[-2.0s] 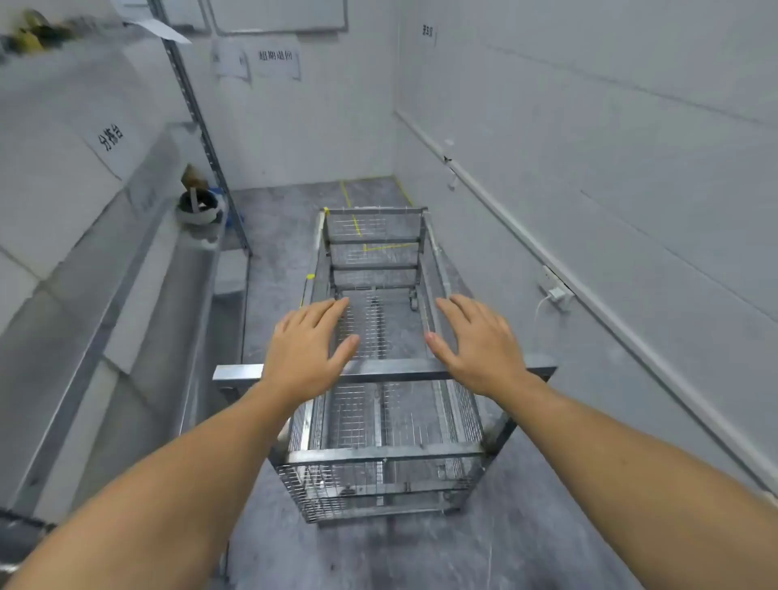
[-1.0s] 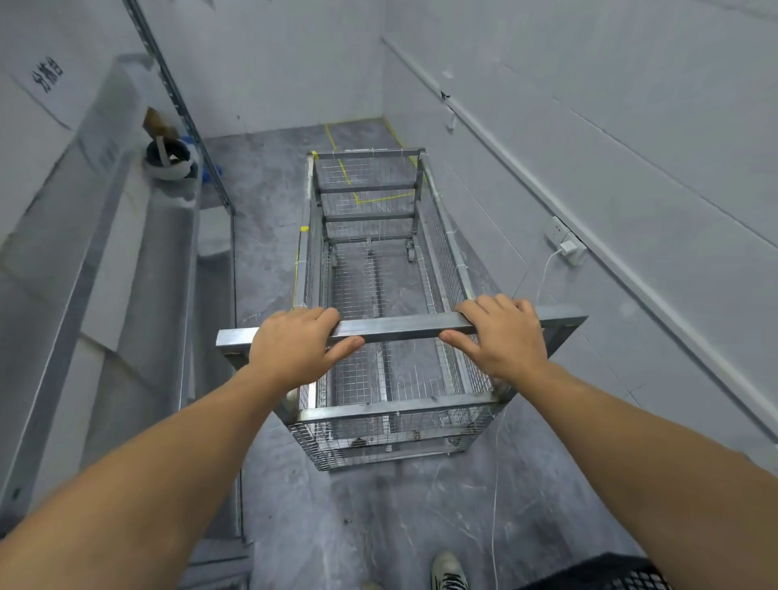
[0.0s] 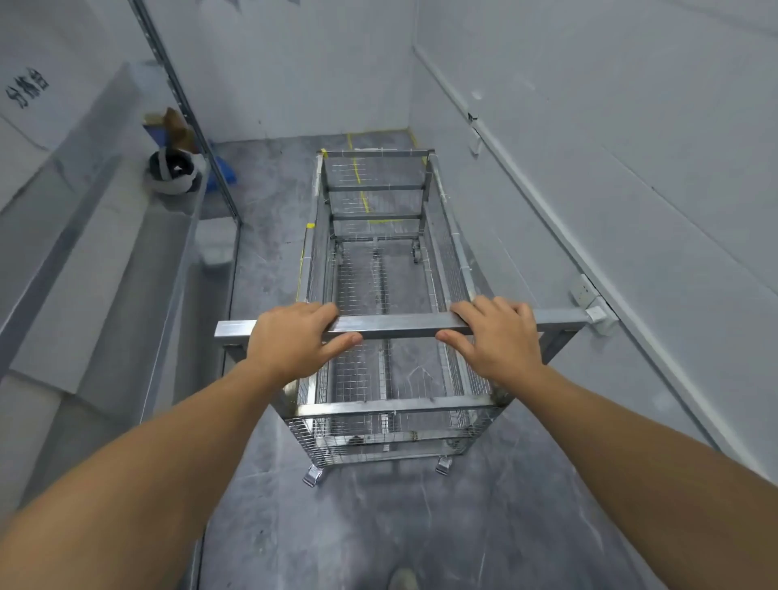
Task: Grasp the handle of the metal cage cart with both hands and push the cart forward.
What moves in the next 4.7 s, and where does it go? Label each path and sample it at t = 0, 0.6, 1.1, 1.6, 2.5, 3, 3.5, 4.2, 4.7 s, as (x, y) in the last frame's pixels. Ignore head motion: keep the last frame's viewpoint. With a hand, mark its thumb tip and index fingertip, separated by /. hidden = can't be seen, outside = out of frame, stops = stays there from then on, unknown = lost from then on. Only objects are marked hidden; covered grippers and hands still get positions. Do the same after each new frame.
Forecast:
metal wire cage cart: (383, 314) (375, 217) (365, 159) (373, 116) (353, 62) (361, 43) (368, 28) (368, 21) (375, 21)
left hand: (359, 334)/(325, 330) (356, 232)/(335, 234) (347, 171)/(328, 174) (344, 124)/(328, 131) (339, 69)/(326, 74) (344, 48)/(334, 55) (354, 34)/(345, 40) (359, 27)/(349, 31) (359, 26)/(348, 31)
right hand: (439, 328)/(454, 317) (421, 230)/(433, 227) (399, 170)/(413, 174) (390, 128)/(401, 132) (375, 74)/(385, 78) (377, 56)/(387, 59) (383, 36)/(391, 42) (385, 31)/(395, 35) (386, 33)/(394, 36)

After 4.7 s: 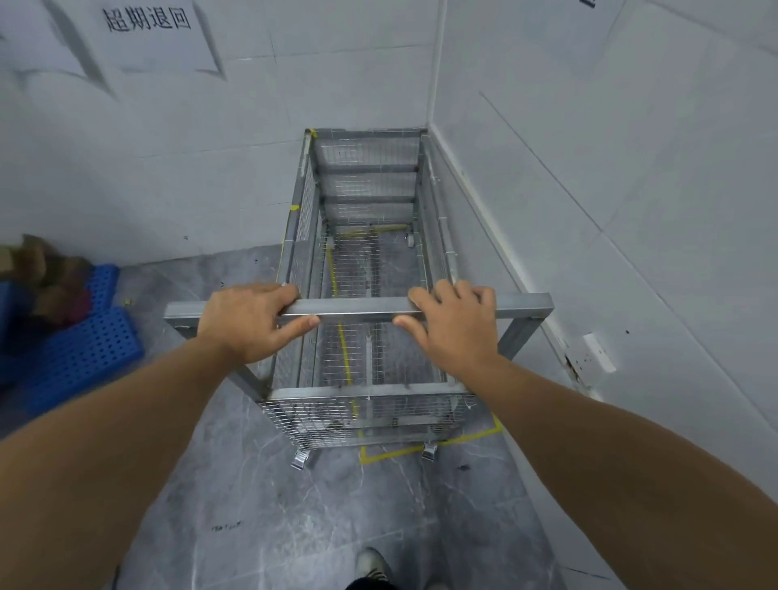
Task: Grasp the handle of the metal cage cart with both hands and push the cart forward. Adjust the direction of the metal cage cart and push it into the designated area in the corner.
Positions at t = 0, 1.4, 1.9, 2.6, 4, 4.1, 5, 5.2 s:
metal wire cage cart: (368, 296) (368, 295) (369, 294) (339, 299) (342, 301) (339, 300) (289, 303) (272, 304)
left hand: (316, 316)/(285, 311) (323, 314)/(292, 313) (323, 313)/(293, 308) (323, 314)/(289, 309) (297, 318)/(268, 312) (298, 318)/(269, 311) (262, 320)/(254, 305) (236, 318)/(237, 305)
right hand: (400, 313)/(422, 303) (406, 311)/(423, 302) (406, 310)/(426, 301) (377, 313)/(402, 304) (362, 313)/(403, 302) (361, 311)/(403, 300) (303, 314)/(330, 302) (296, 316)/(328, 300)

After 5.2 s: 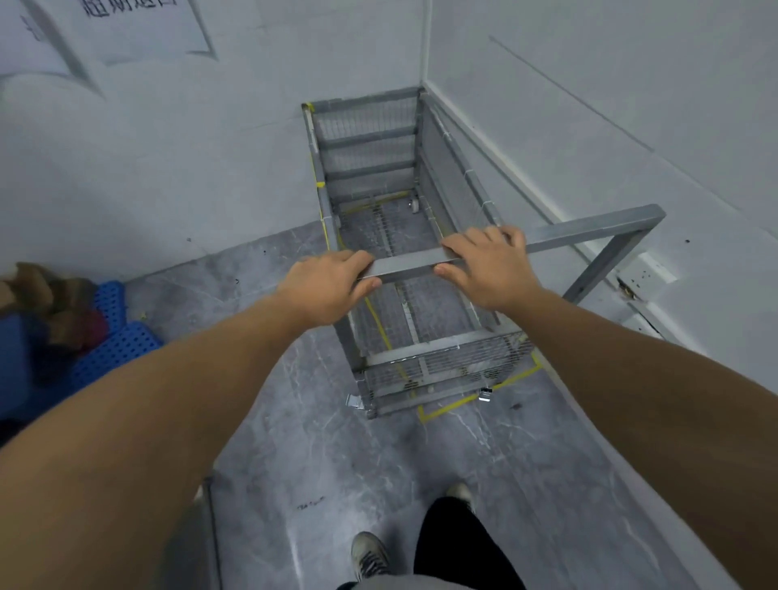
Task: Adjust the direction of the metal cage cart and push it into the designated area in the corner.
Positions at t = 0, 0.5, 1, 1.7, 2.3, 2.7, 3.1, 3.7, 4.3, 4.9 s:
metal wire cage cart: (402, 259) (390, 249) (395, 251) (395, 247) (395, 251) (417, 252) (440, 243) (453, 241) stops
left hand: (377, 276)/(364, 267) (377, 278)/(371, 267) (379, 278)/(369, 268) (381, 276)/(369, 269) (381, 276)/(368, 271) (403, 268)/(375, 269) (427, 265)/(385, 269) (425, 263)/(384, 272) (424, 263)/(384, 272) (396, 273)/(371, 264)
right hand: (435, 264)/(447, 248) (437, 258)/(456, 248) (436, 259)/(453, 245) (437, 258)/(455, 247) (436, 258)/(453, 251) (448, 257)/(467, 247) (464, 258)/(486, 245) (464, 256)/(485, 245) (464, 256)/(483, 245) (474, 254)/(478, 239)

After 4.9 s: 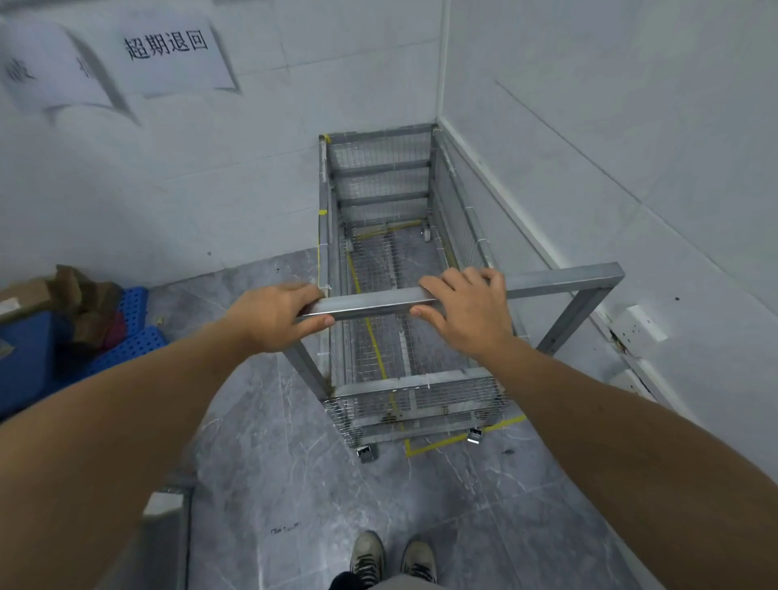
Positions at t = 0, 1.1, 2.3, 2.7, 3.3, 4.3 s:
metal wire cage cart: (400, 291) (439, 279) (367, 274) (414, 260) (463, 259) (520, 260)
left hand: (332, 316)/(320, 303) (378, 305)/(355, 294) (373, 302)/(389, 283) (432, 287)/(445, 268) (473, 277)/(482, 259) (507, 249)/(486, 268)
right hand: (415, 302)/(427, 286) (455, 291)/(463, 278) (488, 261)/(549, 258) (537, 239)/(591, 233) (567, 227)/(614, 218) (609, 222)/(603, 225)

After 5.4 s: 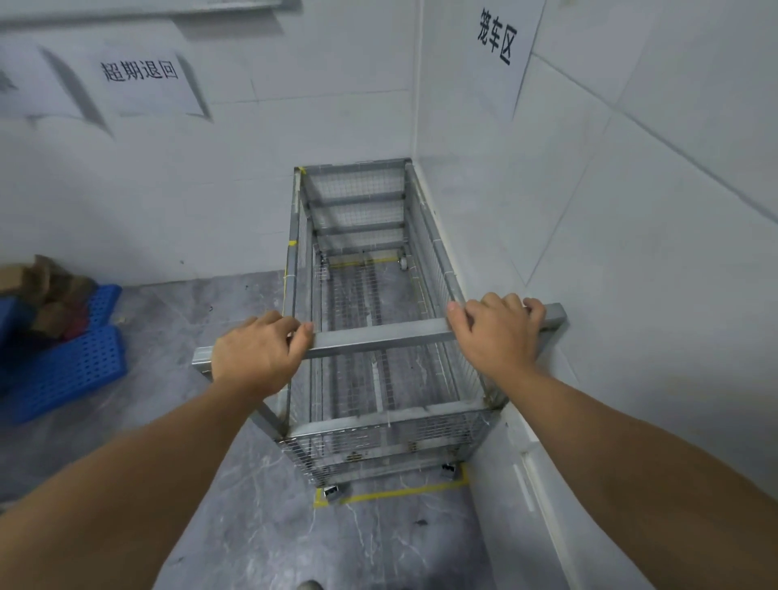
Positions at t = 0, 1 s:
left hand: (307, 321)/(299, 336) (301, 322)/(287, 321)
right hand: (457, 305)/(469, 332) (458, 300)/(463, 316)

